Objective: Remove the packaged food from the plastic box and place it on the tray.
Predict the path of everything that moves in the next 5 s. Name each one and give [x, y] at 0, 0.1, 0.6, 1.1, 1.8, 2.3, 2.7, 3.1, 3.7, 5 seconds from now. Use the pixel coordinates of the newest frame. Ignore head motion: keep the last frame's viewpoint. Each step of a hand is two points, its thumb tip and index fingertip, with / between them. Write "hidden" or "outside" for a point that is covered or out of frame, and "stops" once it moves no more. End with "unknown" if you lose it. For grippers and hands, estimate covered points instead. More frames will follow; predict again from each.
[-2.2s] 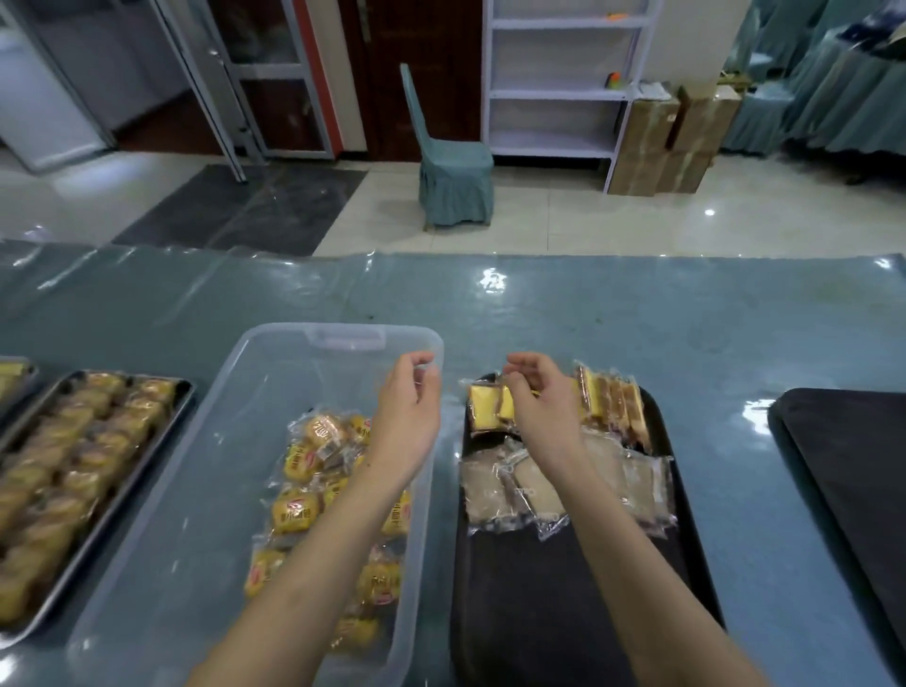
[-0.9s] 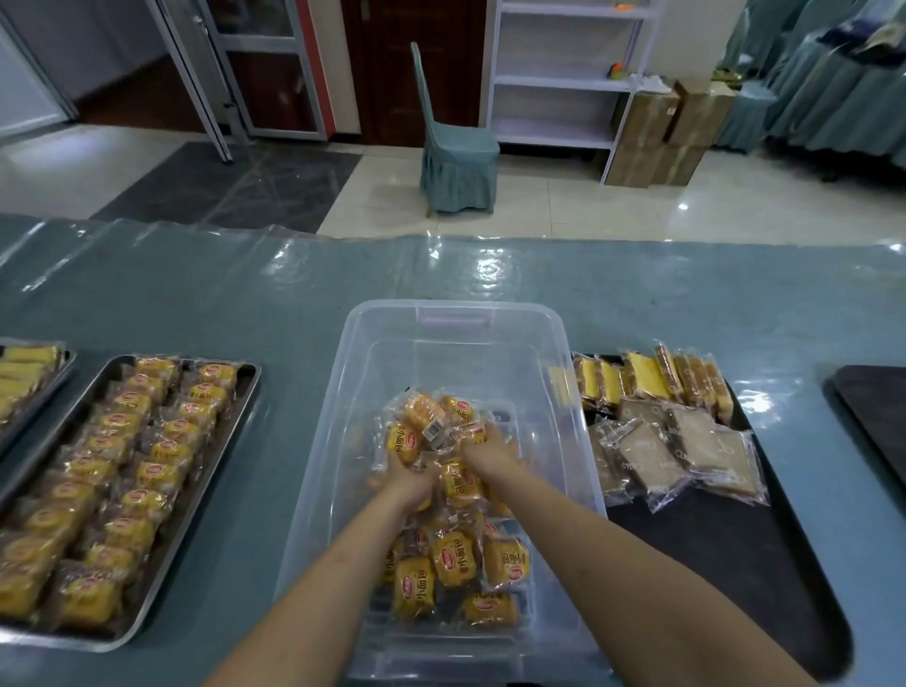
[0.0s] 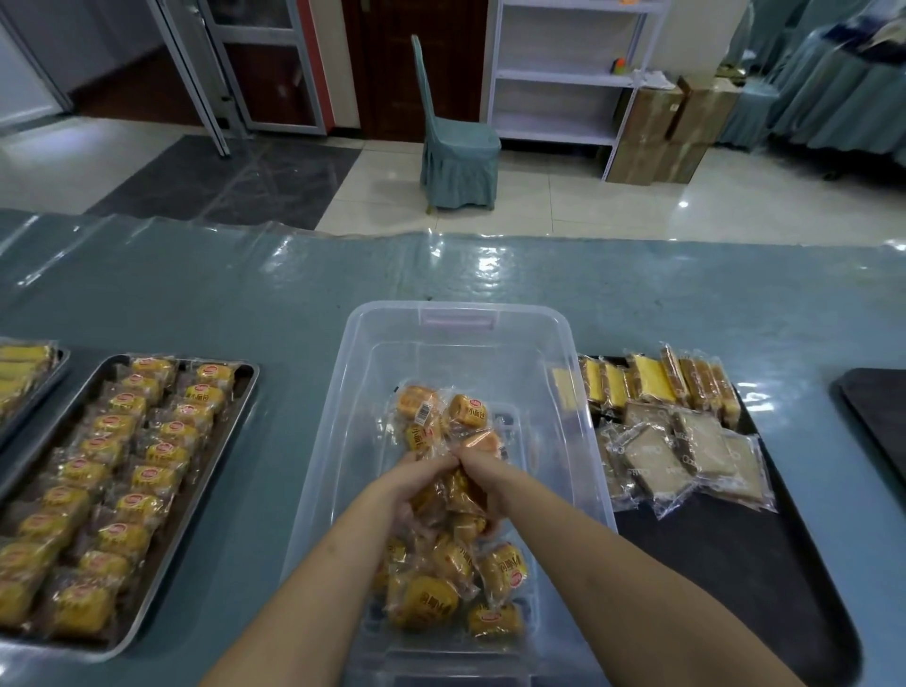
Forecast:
bunch of wrapped yellow buns: [447, 490] [448, 490] [445, 470] [483, 434] [832, 413] [749, 531] [715, 558] [686, 561] [666, 558] [672, 551]
left hand: [469, 459]/[436, 465] [465, 455]/[437, 464] [474, 432]/[442, 421] [510, 417]/[487, 380] [858, 405]/[803, 345] [790, 521]/[725, 469] [761, 542]/[672, 494] [710, 553]/[615, 513] [664, 554]/[588, 523] [673, 529]/[640, 501]
right hand: [444, 446]/[445, 481] [445, 446]/[446, 478] [454, 412]/[442, 425] [499, 376]/[487, 368] [835, 354]/[803, 332] [751, 484]/[727, 469] [719, 514]/[700, 497] [695, 532]/[683, 508] [696, 524]/[685, 505] [731, 500]/[725, 488]

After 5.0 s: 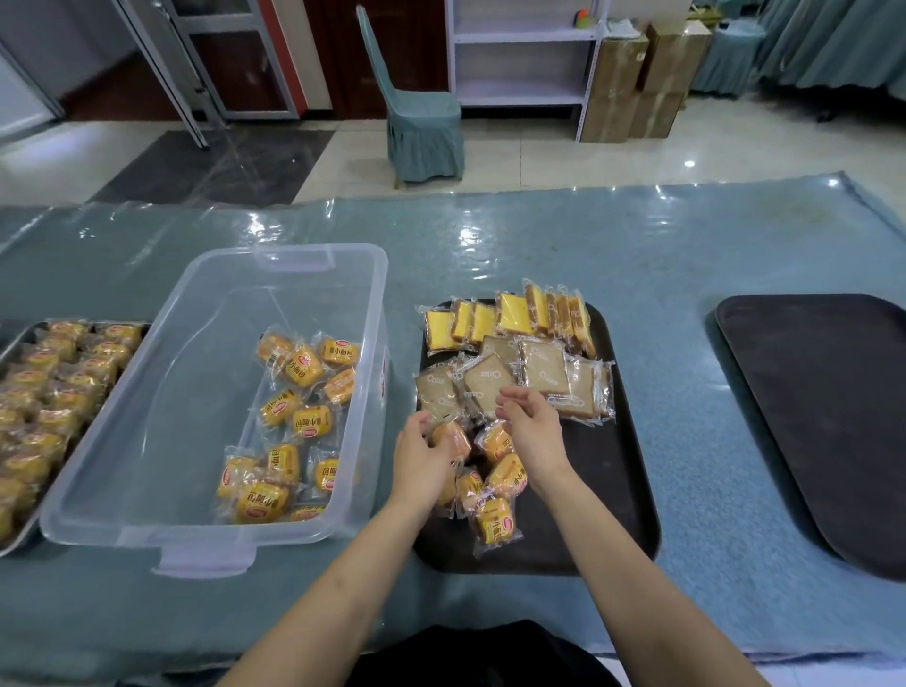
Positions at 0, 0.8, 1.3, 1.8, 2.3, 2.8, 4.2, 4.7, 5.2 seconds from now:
bunch of wrapped yellow buns: [306, 377] [306, 377] [306, 377] [305, 369] [317, 371] [311, 381] [304, 302] [462, 325] [538, 418]
left hand: [454, 430]/[437, 410] [300, 324]/[298, 306] [235, 331]/[237, 331] [255, 343]/[258, 336] [270, 328]/[262, 340] [278, 335]/[294, 358] [245, 257]/[266, 244] [440, 269]/[440, 254] [540, 375]/[520, 350]
right hand: [508, 402]/[501, 392] [387, 320]/[378, 307] [299, 328]/[291, 316] [314, 342]/[329, 329] [311, 332]/[346, 338] [296, 343]/[317, 350] [289, 260]/[304, 251] [470, 289]/[479, 271] [552, 387]/[555, 374]

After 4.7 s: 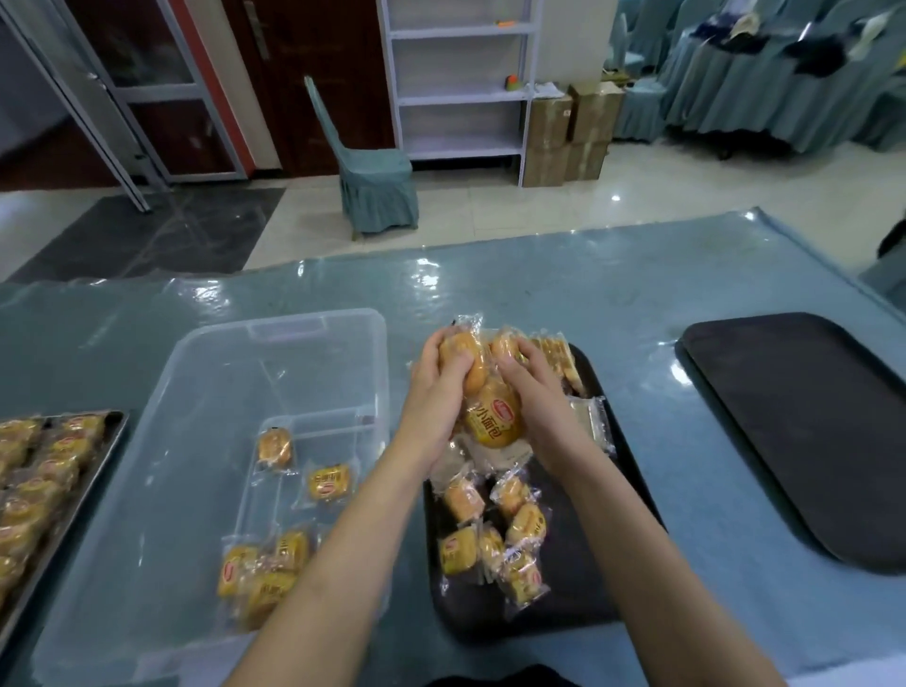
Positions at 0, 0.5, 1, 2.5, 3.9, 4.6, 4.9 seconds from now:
bunch of wrapped yellow buns: [486, 388] [564, 465] [563, 477] [537, 475] stops
bunch of wrapped yellow buns: [269, 578] [269, 578] [269, 578] [269, 578] [280, 584] [277, 522] [278, 523]
left hand: [472, 342]/[465, 325] [561, 426]/[534, 402] [553, 476]/[525, 427] [293, 411]/[296, 399] [256, 573]/[261, 559] [262, 487]/[251, 494] [264, 497]/[251, 487]
right hand: [499, 356]/[501, 337] [572, 437]/[570, 422] [586, 455]/[579, 445] [385, 396]/[376, 389] [340, 599]/[347, 579] [333, 488]/[337, 497] [323, 501]/[324, 501]

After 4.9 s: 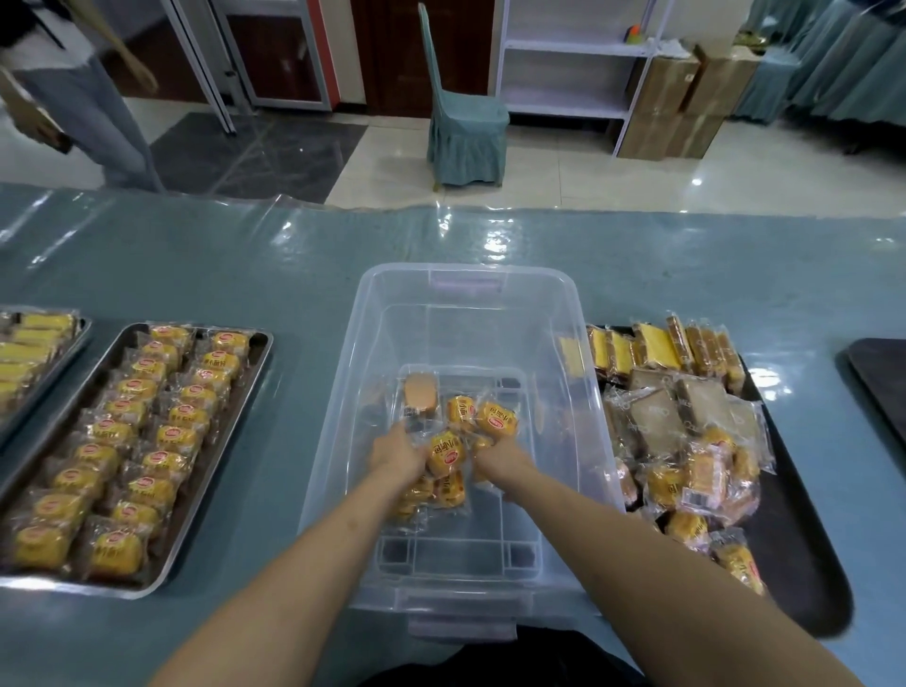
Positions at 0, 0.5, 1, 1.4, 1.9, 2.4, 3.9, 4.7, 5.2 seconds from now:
bunch of wrapped yellow buns: [442, 473] [445, 478] [448, 476] [449, 465] [451, 467] [454, 424] [812, 515] [771, 529] [767, 538]
left hand: [429, 445]/[410, 432] [449, 457]/[419, 450] [456, 434]/[442, 461] [450, 435]/[451, 461] [457, 436]/[451, 468] [444, 397]/[446, 412] [842, 520]/[787, 474] [803, 552]/[749, 498] [800, 575]/[742, 492]
right hand: [484, 459]/[480, 459] [456, 445]/[488, 450] [455, 440]/[469, 457] [461, 431]/[476, 440] [458, 435]/[469, 446] [465, 396]/[473, 408] [854, 520]/[859, 509] [814, 544]/[820, 521] [811, 554]/[815, 526]

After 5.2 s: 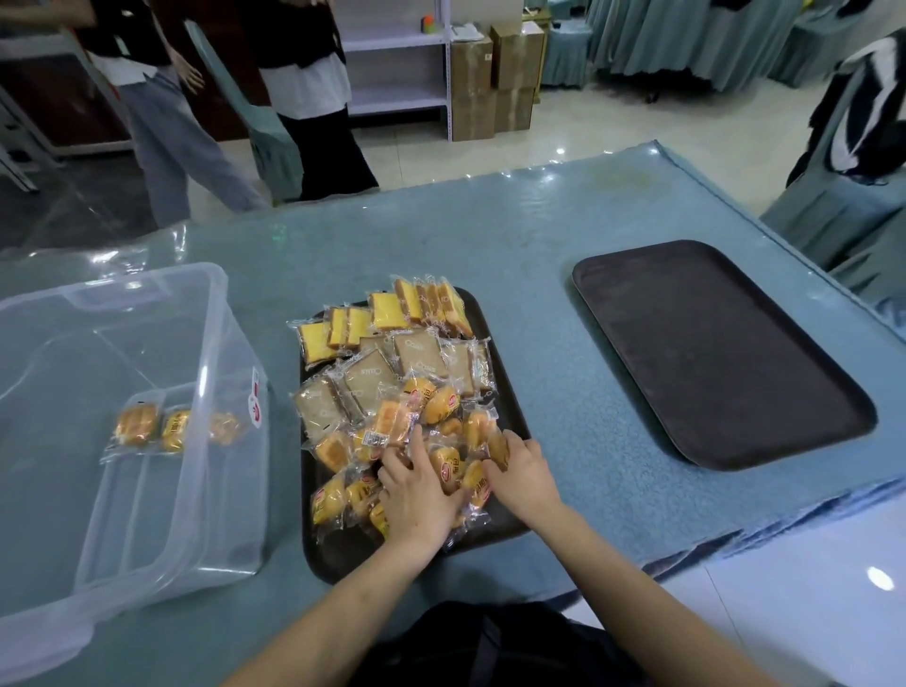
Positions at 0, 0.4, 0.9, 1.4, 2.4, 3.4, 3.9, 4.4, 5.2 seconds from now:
bunch of wrapped yellow buns: [467, 460] [462, 465] [448, 463] stops
bunch of three wrapped yellow buns: [177, 428] [177, 428] [177, 428] [177, 428] [175, 429] [155, 434] [89, 375] [66, 308] [386, 395]
left hand: [472, 485]/[412, 426] [447, 460]/[410, 423] [314, 384]/[303, 355] [81, 374]/[77, 352] [127, 422]/[130, 408] [134, 420]/[143, 414] [51, 362]/[63, 352] [48, 310]/[35, 279] [384, 398]/[360, 366]
right hand: [486, 463]/[503, 437] [481, 429]/[487, 415] [377, 365]/[382, 342] [144, 334]/[148, 310] [174, 435]/[198, 407] [163, 432]/[153, 434] [106, 358]/[129, 358] [87, 290]/[104, 284] [408, 381]/[405, 367]

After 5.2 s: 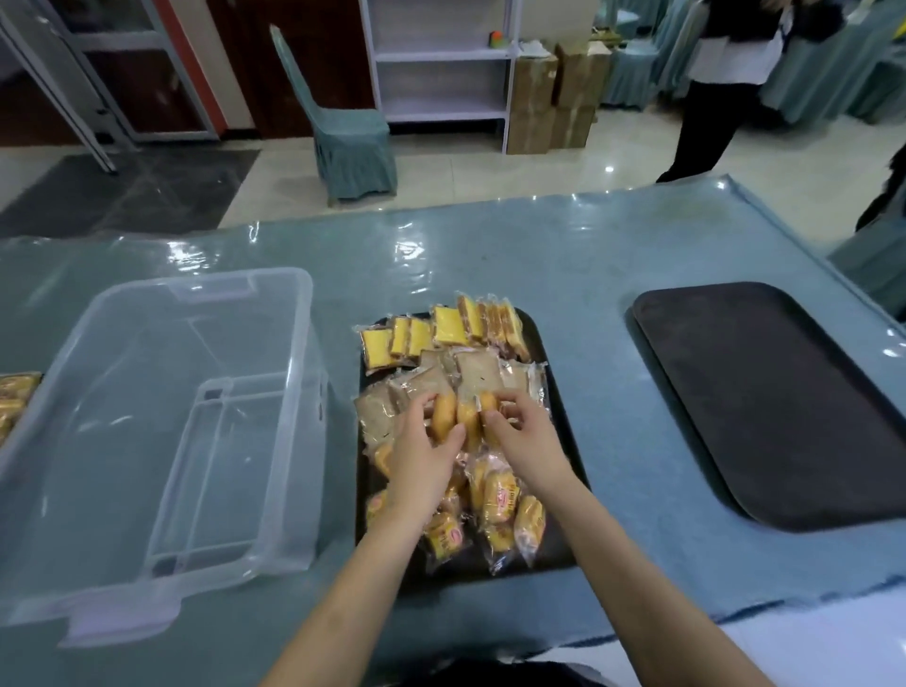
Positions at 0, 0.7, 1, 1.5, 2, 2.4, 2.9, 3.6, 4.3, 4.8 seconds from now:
bunch of three wrapped yellow buns: [466, 419] [464, 471] [456, 475] [448, 484] [453, 480] [454, 479] [453, 479] [491, 467] stops
left hand: [464, 422]/[442, 388] [443, 478]/[434, 449] [436, 480]/[424, 464] [419, 500]/[413, 478] [417, 494]/[414, 471] [417, 489]/[416, 470] [419, 478]/[421, 461] [493, 404]/[488, 392] [494, 343]/[492, 334] [474, 313]/[469, 306]
right hand: [488, 408]/[487, 394] [495, 470]/[489, 439] [474, 474]/[488, 438] [458, 514]/[487, 444] [463, 522]/[486, 450] [467, 515]/[485, 460] [466, 524]/[482, 471] [554, 429]/[551, 405] [542, 355]/[538, 337] [516, 323]/[517, 312]

